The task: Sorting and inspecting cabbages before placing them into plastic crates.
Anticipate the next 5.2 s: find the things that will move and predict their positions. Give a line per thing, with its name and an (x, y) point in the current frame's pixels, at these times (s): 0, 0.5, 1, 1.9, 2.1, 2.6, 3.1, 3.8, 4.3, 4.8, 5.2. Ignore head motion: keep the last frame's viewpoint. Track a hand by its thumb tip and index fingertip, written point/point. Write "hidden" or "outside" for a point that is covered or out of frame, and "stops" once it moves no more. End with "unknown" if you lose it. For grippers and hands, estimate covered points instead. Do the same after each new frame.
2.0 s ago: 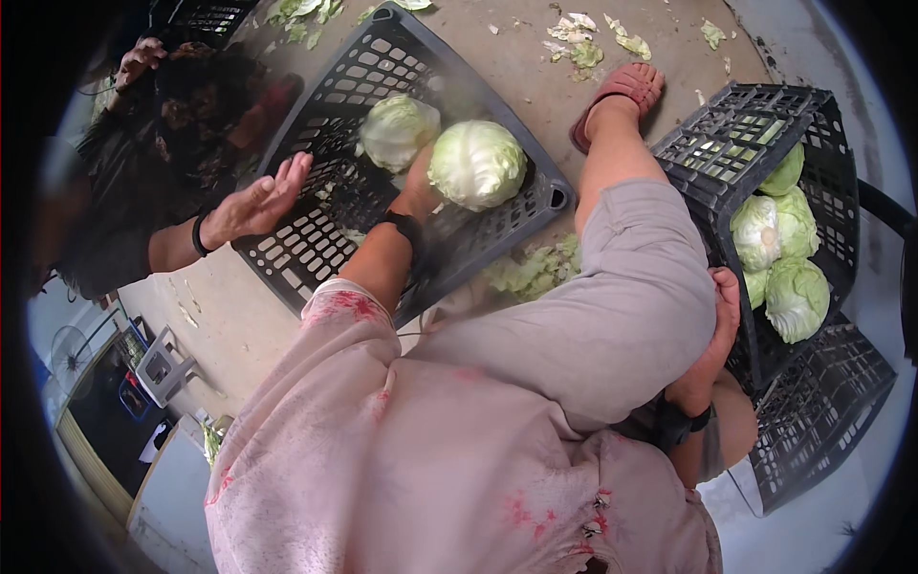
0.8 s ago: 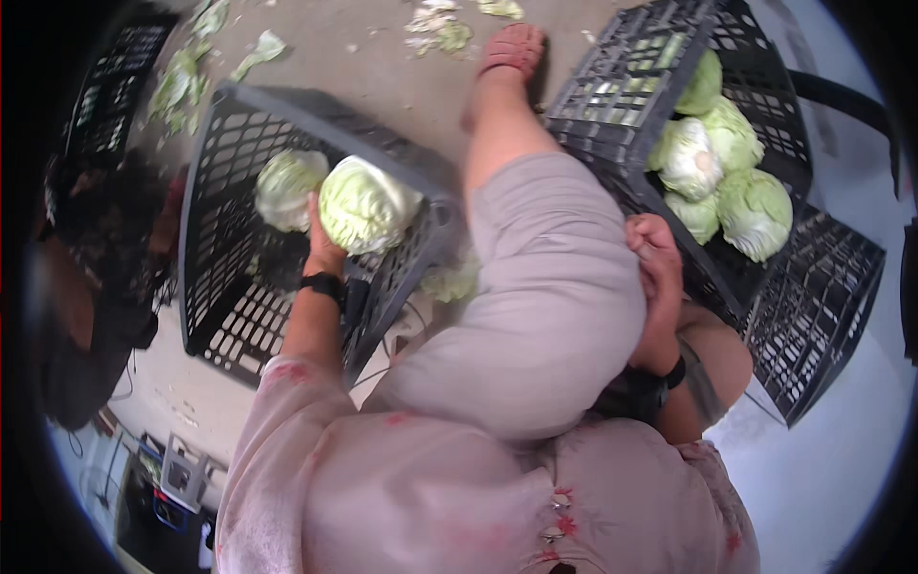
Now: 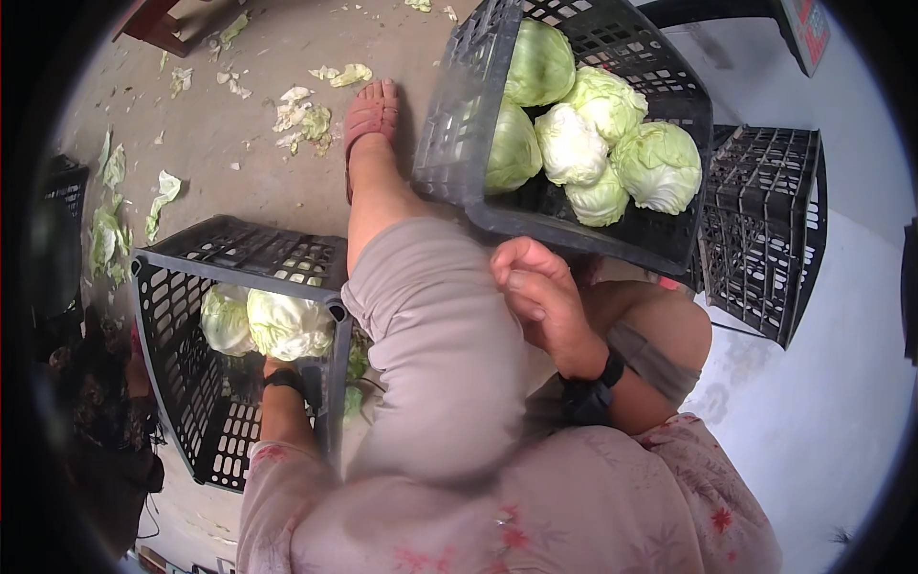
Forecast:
pale green cabbage: (291, 321) (293, 319) (244, 327) (215, 443) (277, 521) (280, 464) (369, 459) (570, 153) (604, 119) stops
left hand: (382, 98)/(375, 84) (298, 349)/(291, 339) (275, 368)/(263, 354) (211, 485)/(203, 462) (251, 542)/(259, 514) outside/(279, 520) outside/(290, 516) (567, 133)/(566, 124) (607, 193)/(603, 164) (648, 222)/(639, 201) (648, 231)/(633, 213)
right hand: (505, 282)/(494, 265) (524, 270)/(510, 260) (533, 273)/(514, 251) (437, 567)/(381, 545) outside/(269, 552) (368, 497)/(297, 460) (493, 533)/(420, 498) (682, 235)/(654, 185) (596, 324)/(594, 284) (542, 343)/(526, 311) (545, 350)/(530, 316)

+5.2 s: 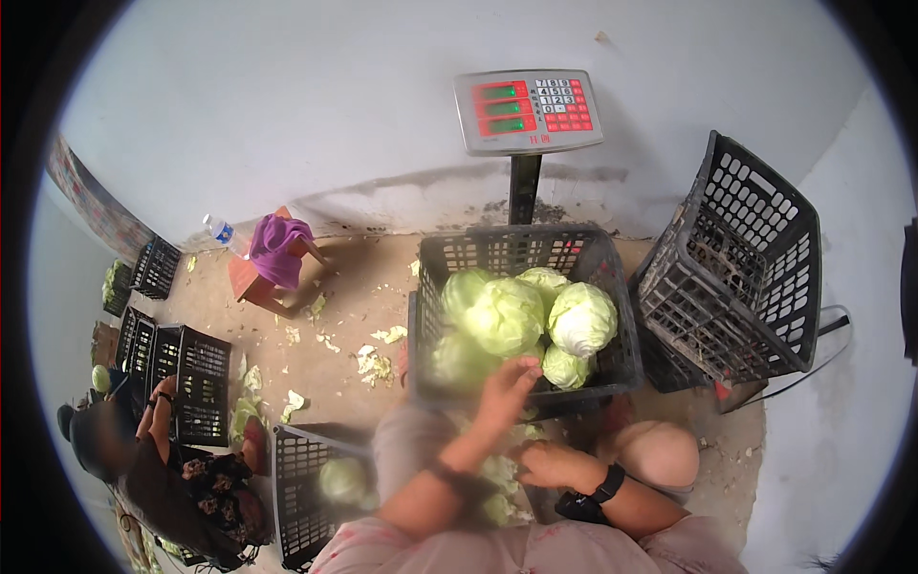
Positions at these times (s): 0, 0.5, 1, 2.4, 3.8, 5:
pale green cabbage: (505, 316) (505, 316) (505, 316) (505, 316) (505, 316) (512, 368)
black plastic crate of cabbages: (522, 319) (522, 319) (522, 319) (518, 313) (525, 330) (526, 368)
left hand: (537, 372)/(534, 364) (515, 363)/(520, 354) (466, 346)/(470, 337) (412, 337)/(408, 329) (403, 330)/(401, 323) (406, 379)/(409, 372)
right hand: (522, 478)/(508, 457) (528, 470)/(528, 461) (533, 469)/(532, 458) (620, 354)/(618, 346) (610, 372)/(633, 351) (616, 393)/(612, 378)

